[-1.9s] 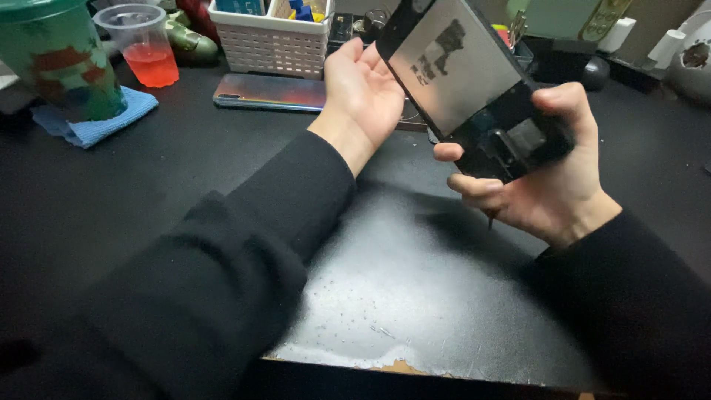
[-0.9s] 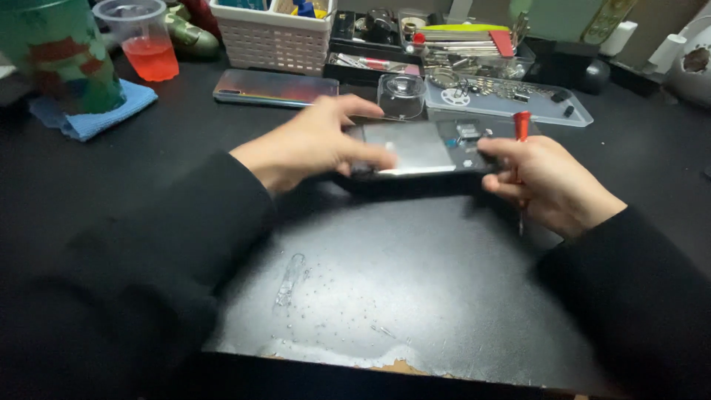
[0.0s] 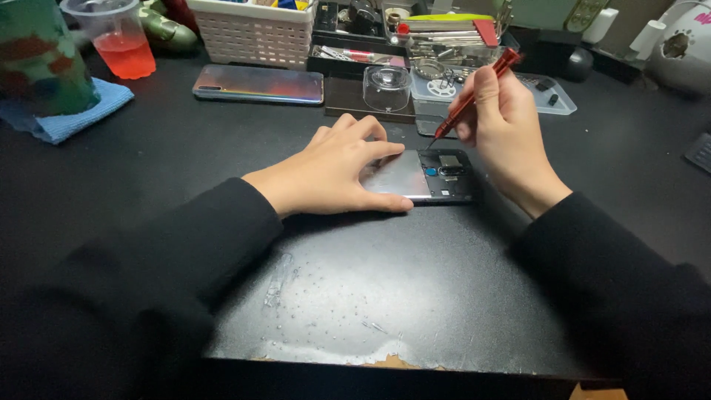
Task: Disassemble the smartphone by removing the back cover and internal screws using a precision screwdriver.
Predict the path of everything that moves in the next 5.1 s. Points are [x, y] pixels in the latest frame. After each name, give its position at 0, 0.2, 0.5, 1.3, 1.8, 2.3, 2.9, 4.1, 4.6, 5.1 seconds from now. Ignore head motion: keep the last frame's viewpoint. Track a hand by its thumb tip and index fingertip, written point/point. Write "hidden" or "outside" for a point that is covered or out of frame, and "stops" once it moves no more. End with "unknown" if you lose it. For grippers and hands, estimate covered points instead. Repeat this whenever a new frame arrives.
red precision screwdriver: [471, 99] [471, 100] [453, 94] [451, 90] stops
right hand: [483, 65]/[463, 98] [477, 70]/[457, 106] [442, 84]/[442, 49] [437, 91]/[471, 44] [427, 100]/[462, 41] [433, 92]/[468, 40] [428, 95]/[455, 41] [440, 85]/[471, 45] [443, 86]/[466, 42] [443, 92]/[461, 39]

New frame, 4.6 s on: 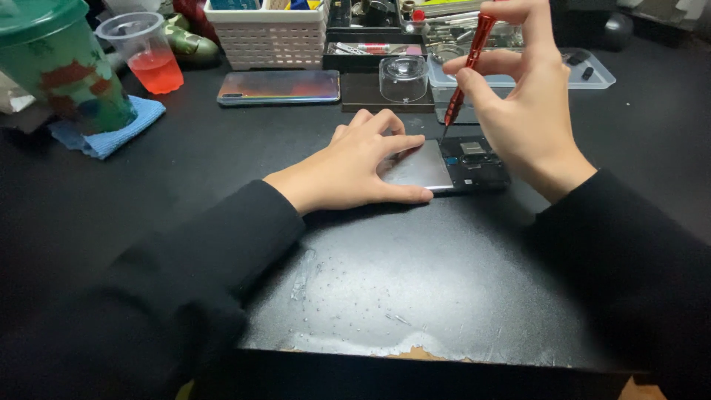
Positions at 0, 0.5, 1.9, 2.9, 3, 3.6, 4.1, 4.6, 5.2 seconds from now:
red precision screwdriver: [468, 72] [464, 72] [453, 75] [461, 74] [457, 74] [461, 76] [465, 77] stops
right hand: [460, 68]/[482, 18] [461, 75]/[476, 15] [437, 84]/[456, 16] [445, 83]/[468, 18] [454, 82]/[461, 16] [440, 86]/[473, 17] [448, 74]/[480, 21] [453, 70]/[474, 17] [459, 75]/[481, 18]

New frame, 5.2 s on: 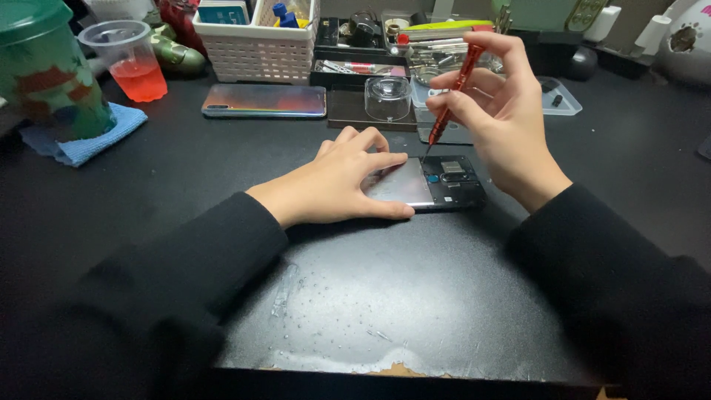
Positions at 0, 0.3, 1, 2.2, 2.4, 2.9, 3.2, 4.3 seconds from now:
right hand: [443, 95]/[464, 45] [464, 91]/[486, 41] [448, 92]/[466, 49] [435, 95]/[468, 50] [441, 94]/[457, 47] [436, 94]/[450, 47] [434, 96]/[452, 49] [446, 88]/[454, 39]

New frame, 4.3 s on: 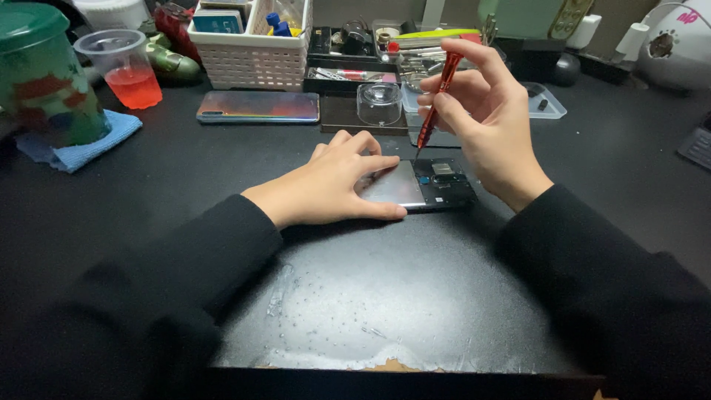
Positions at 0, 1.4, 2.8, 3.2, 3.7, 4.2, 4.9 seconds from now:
red precision screwdriver: [438, 102] [451, 121] [441, 126] [436, 129] [431, 128] [440, 129] [440, 127]
left hand: [401, 215]/[399, 166] [401, 217]/[399, 166] [417, 205]/[390, 182] [419, 205]/[401, 178] [420, 206]/[390, 185] [419, 207]/[406, 173] [420, 206]/[405, 175]
right hand: [435, 95]/[441, 48] [451, 119]/[472, 80] [433, 117]/[451, 71] [426, 129]/[442, 84] [424, 133]/[426, 75] [428, 129]/[443, 75] [436, 130]/[441, 72]

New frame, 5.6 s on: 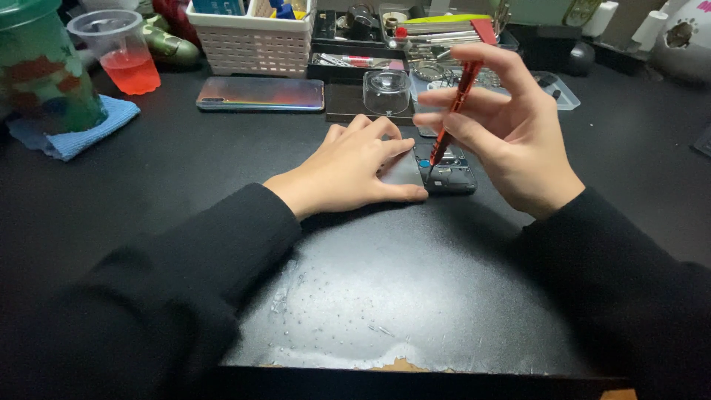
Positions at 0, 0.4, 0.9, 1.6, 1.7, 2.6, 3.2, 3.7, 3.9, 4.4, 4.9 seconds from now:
red precision screwdriver: [452, 116] [453, 118] [447, 115] [440, 115] [441, 115] [445, 114] [442, 114] [439, 118] [441, 120] [439, 119] [437, 115]
left hand: [427, 199]/[408, 168] [425, 197]/[413, 157] [420, 196]/[409, 158] [419, 197]/[409, 153] [419, 196]/[410, 153] [422, 195]/[410, 162] [419, 197]/[408, 161] [417, 197]/[408, 155] stops
right hand: [446, 117]/[454, 62] [436, 115]/[459, 54] [447, 109]/[461, 56] [424, 119]/[451, 60] [420, 122]/[454, 60] [447, 115]/[457, 55] [435, 114]/[451, 60] [431, 116]/[444, 56] [418, 127]/[456, 66] [427, 116]/[445, 61] [429, 115]/[442, 44]

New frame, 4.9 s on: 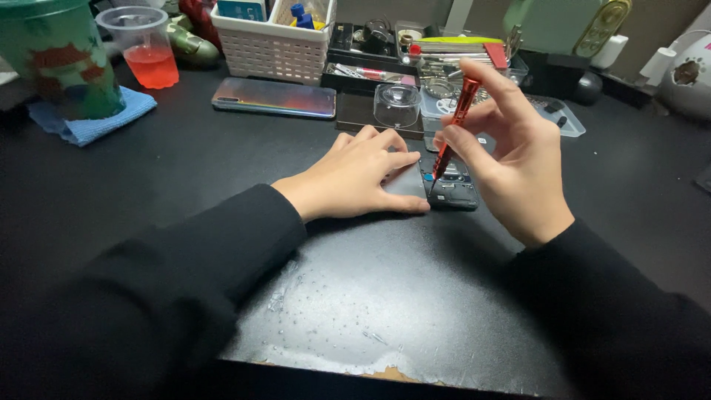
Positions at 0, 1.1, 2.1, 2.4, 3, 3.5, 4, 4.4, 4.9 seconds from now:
red precision screwdriver: [453, 130] [472, 129] [511, 118] [501, 120] [492, 124] [490, 131] [486, 126] stops
left hand: [427, 208]/[420, 166] [434, 210]/[426, 165] [434, 213]/[399, 181] [434, 212]/[413, 171] stops
right hand: [446, 130]/[464, 63] [467, 128]/[485, 66] [517, 105]/[548, 69] [504, 106]/[523, 65] [493, 113]/[507, 70] [480, 125]/[504, 76] [466, 123]/[494, 70] stops

